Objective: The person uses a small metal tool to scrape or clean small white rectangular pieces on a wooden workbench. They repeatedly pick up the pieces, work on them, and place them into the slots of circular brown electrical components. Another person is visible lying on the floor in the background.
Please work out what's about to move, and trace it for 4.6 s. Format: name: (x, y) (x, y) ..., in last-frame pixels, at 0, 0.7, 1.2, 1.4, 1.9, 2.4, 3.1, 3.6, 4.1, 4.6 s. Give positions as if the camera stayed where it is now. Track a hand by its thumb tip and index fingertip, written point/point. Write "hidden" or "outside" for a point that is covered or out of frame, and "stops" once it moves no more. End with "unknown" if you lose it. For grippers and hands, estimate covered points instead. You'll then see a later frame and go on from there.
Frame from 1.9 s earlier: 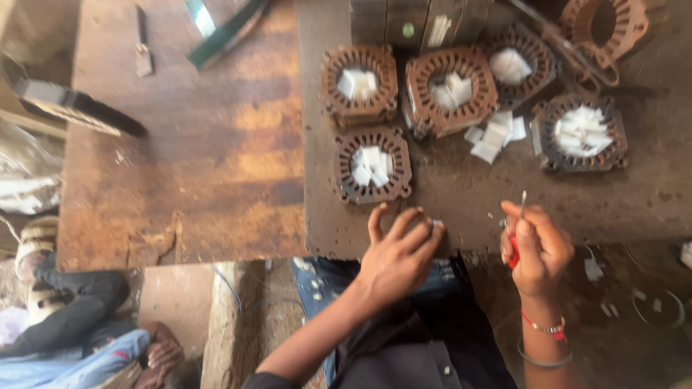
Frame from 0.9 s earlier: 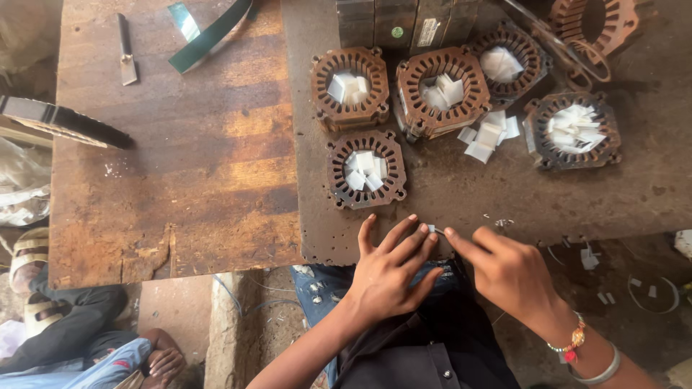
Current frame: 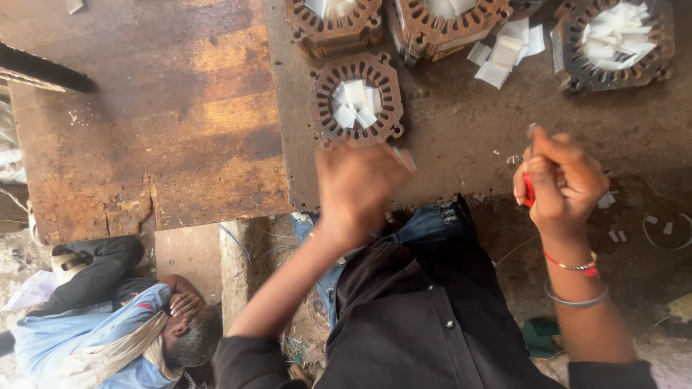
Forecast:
red-handled screwdriver: (530, 173) (557, 166) (559, 169) (547, 182) (516, 80) (464, 190) (455, 187) (445, 230) (463, 215) (484, 197)
small white plastic piece: hidden (495, 75) (474, 110) (461, 151) (438, 212) (424, 180) (424, 182) (415, 187) (432, 186) (438, 192)
small white plastic piece: (492, 73) (492, 73) (490, 93) (485, 111) (493, 77) (483, 89) stops
left hand: (386, 173)/(401, 165) (444, 134)/(486, 82) (470, 156)/(474, 116) (457, 186)/(461, 151) (428, 224)/(437, 216) (422, 199)/(432, 180) (418, 211)/(437, 186) (427, 200)/(427, 182) (429, 194)/(426, 174) (434, 205)/(436, 194)
right hand: (535, 154)/(531, 138) (569, 159)/(563, 140) (568, 162)/(552, 148) (555, 168)/(542, 154) (497, 80)/(508, 63) (487, 208)/(465, 184) (476, 203)/(455, 176) (468, 247)/(442, 228) (506, 235)/(503, 218) (498, 221)/(483, 190)

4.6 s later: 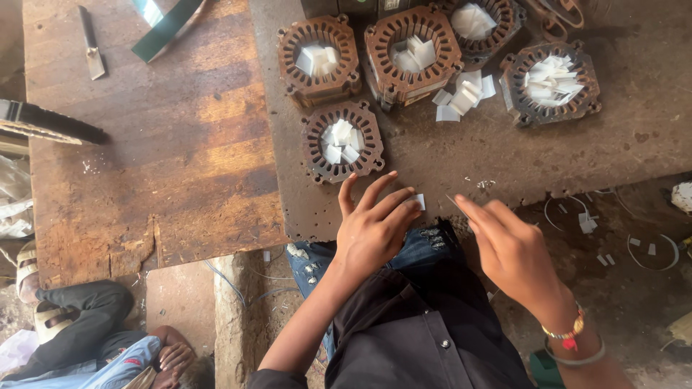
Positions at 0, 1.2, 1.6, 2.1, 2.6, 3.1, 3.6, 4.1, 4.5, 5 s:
red-handled screwdriver: (458, 204) (431, 208) (431, 221) (491, 189) (494, 188) (500, 190) (492, 176) (439, 210) (436, 215) (433, 205)
small white plastic piece: (448, 112) (448, 112) (448, 112) (448, 112) (448, 112) (447, 123) (433, 160) (419, 199) (414, 194) (413, 198)
left hand: (415, 214)/(416, 204) (402, 236)/(419, 207) (413, 228)/(415, 202) (329, 141)/(339, 120) (339, 140)/(342, 115) (438, 156)/(443, 133) (407, 217)/(422, 198) (422, 230)/(427, 209) (418, 216)/(425, 194) (412, 216)/(414, 196)
right hand: (473, 225)/(456, 198) (469, 221)/(431, 203) (459, 230)/(438, 221) (493, 176)/(488, 162) (496, 179)/(489, 173) (503, 182)/(492, 176) (493, 165)/(483, 161) (477, 223)/(440, 202) (465, 222)/(442, 208) (481, 229)/(455, 214)

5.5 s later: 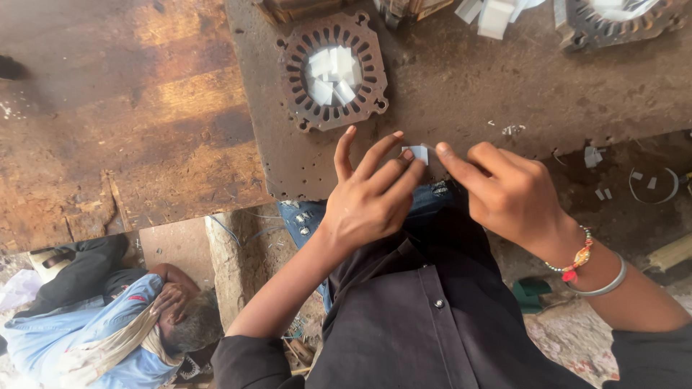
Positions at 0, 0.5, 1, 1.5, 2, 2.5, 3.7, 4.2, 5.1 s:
red-handled screwdriver: (438, 150) (436, 149) (512, 149) (517, 146) (525, 142) (527, 140) (443, 171) (442, 165) (441, 153)
small white plastic piece: (415, 156) (414, 145) (399, 193) hidden hidden hidden hidden hidden hidden
small white plastic piece: hidden hidden (482, 26) (482, 26) (495, 20) (484, 66) hidden (410, 158) (417, 154)
left hand: (406, 188)/(421, 158) (406, 178)/(418, 160) (383, 191)/(400, 190) (295, 82)/(319, 40) (500, 51)/(493, 9) (450, 115)/(464, 86) (428, 187)/(427, 154) (406, 166)/(406, 139) (398, 184)/(419, 155)
right hand: (476, 168)/(438, 148) (473, 168)/(443, 147) (509, 134)/(498, 120) (521, 136)/(516, 114) (529, 131)/(524, 112) (530, 131)/(526, 113) (476, 183)/(452, 167) (497, 194)/(487, 177) (477, 173)/(446, 151)

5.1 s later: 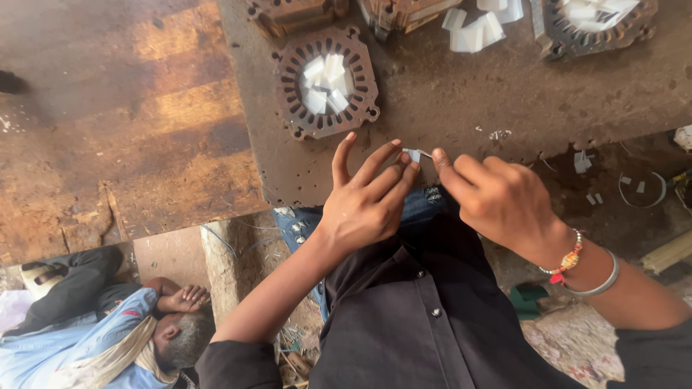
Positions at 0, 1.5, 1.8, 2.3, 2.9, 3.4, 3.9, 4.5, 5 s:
red-handled screwdriver: (434, 158) (522, 138) (528, 137) (528, 138) (512, 145) (449, 152) (436, 157) (424, 237) (425, 212)
small white plastic piece: hidden hidden hidden (468, 33) (427, 131) (416, 145) (416, 142) (412, 150) (402, 149)
small white plastic piece: hidden hidden hidden (481, 24) (394, 68) stops
left hand: (394, 188)/(413, 159) (342, 69)/(337, 50) (346, 71)/(350, 42) (450, 81)/(468, 36) (416, 171)/(429, 138) (402, 184)/(421, 155) (397, 182)/(416, 145) (390, 172)/(409, 150) (410, 169)/(415, 146)
right hand: (469, 175)/(439, 155) (532, 125)/(512, 119) (536, 126)/(518, 118) (541, 126)/(519, 116) (514, 132)/(500, 120) (481, 168)/(449, 147) (469, 173)/(440, 152) (462, 252)/(427, 233) (463, 198)/(452, 175)

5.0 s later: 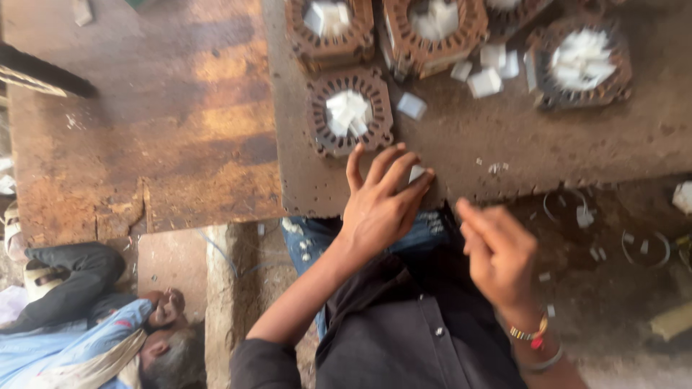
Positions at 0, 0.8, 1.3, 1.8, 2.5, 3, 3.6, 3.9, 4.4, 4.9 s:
red-handled screwdriver: (433, 234) (438, 195) (516, 184) (523, 184) (519, 186) (444, 198) (442, 207) (439, 205) (434, 201) (431, 208)
small white plastic piece: (417, 174) (422, 181) (398, 152) hidden hidden hidden hidden hidden hidden hidden
small white plastic piece: (411, 105) (411, 105) (411, 105) (411, 105) (428, 186) (423, 189) (415, 185) (417, 187) stops
left hand: (423, 192)/(428, 172) (420, 208)/(422, 181) (363, 174)/(385, 160) (376, 124)/(399, 99) (420, 193)/(429, 172) (426, 219)/(432, 195) (421, 202)/(424, 186) (406, 199)/(412, 185) (398, 221)/(419, 197) (401, 221)/(415, 190)
right hand: (469, 222)/(460, 199) (462, 206)/(445, 190) (521, 173)/(512, 164) (529, 174)/(518, 170) (521, 176)/(510, 173) (482, 212)/(446, 194) (472, 215)/(446, 205) (480, 235)/(453, 223) (471, 210)/(436, 197) (454, 215)/(443, 206)

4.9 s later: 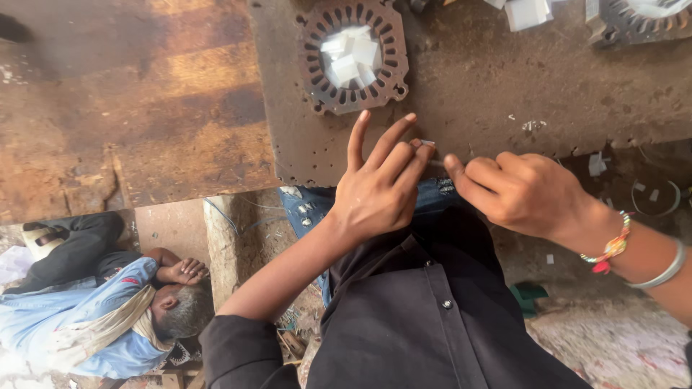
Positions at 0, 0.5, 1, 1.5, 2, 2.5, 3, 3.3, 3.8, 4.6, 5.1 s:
red-handled screwdriver: (442, 164) (547, 130) (547, 133) (550, 128) (546, 128) (499, 128) (466, 139) (462, 152) (462, 204) (461, 146) (455, 164)
small white plastic piece: (524, 14) (524, 14) (524, 14) (524, 14) (515, 31) (443, 131) (442, 134) (440, 125) (440, 143) stops
small white plastic piece: hidden hidden outside outside (540, 13) (538, 25) stops
left hand: (407, 179)/(425, 142) (355, 93)/(379, 68) (325, 52)/(358, 2) (468, 52)/(506, 13) (481, 102)/(499, 72) (424, 174)/(445, 138) (427, 175)/(446, 147) (439, 161)/(451, 121) (426, 169)/(445, 148) (420, 172)/(448, 144) (435, 181)/(444, 144)
right hand: (470, 172)/(457, 161) (556, 118)/(547, 106) (554, 117)/(551, 101) (559, 118)/(551, 104) (555, 116)/(545, 108) (515, 145)/(508, 115) (508, 167)/(470, 137) (506, 165)/(468, 148) (487, 218)/(468, 202) (507, 166)/(462, 142) (507, 181)/(462, 165)

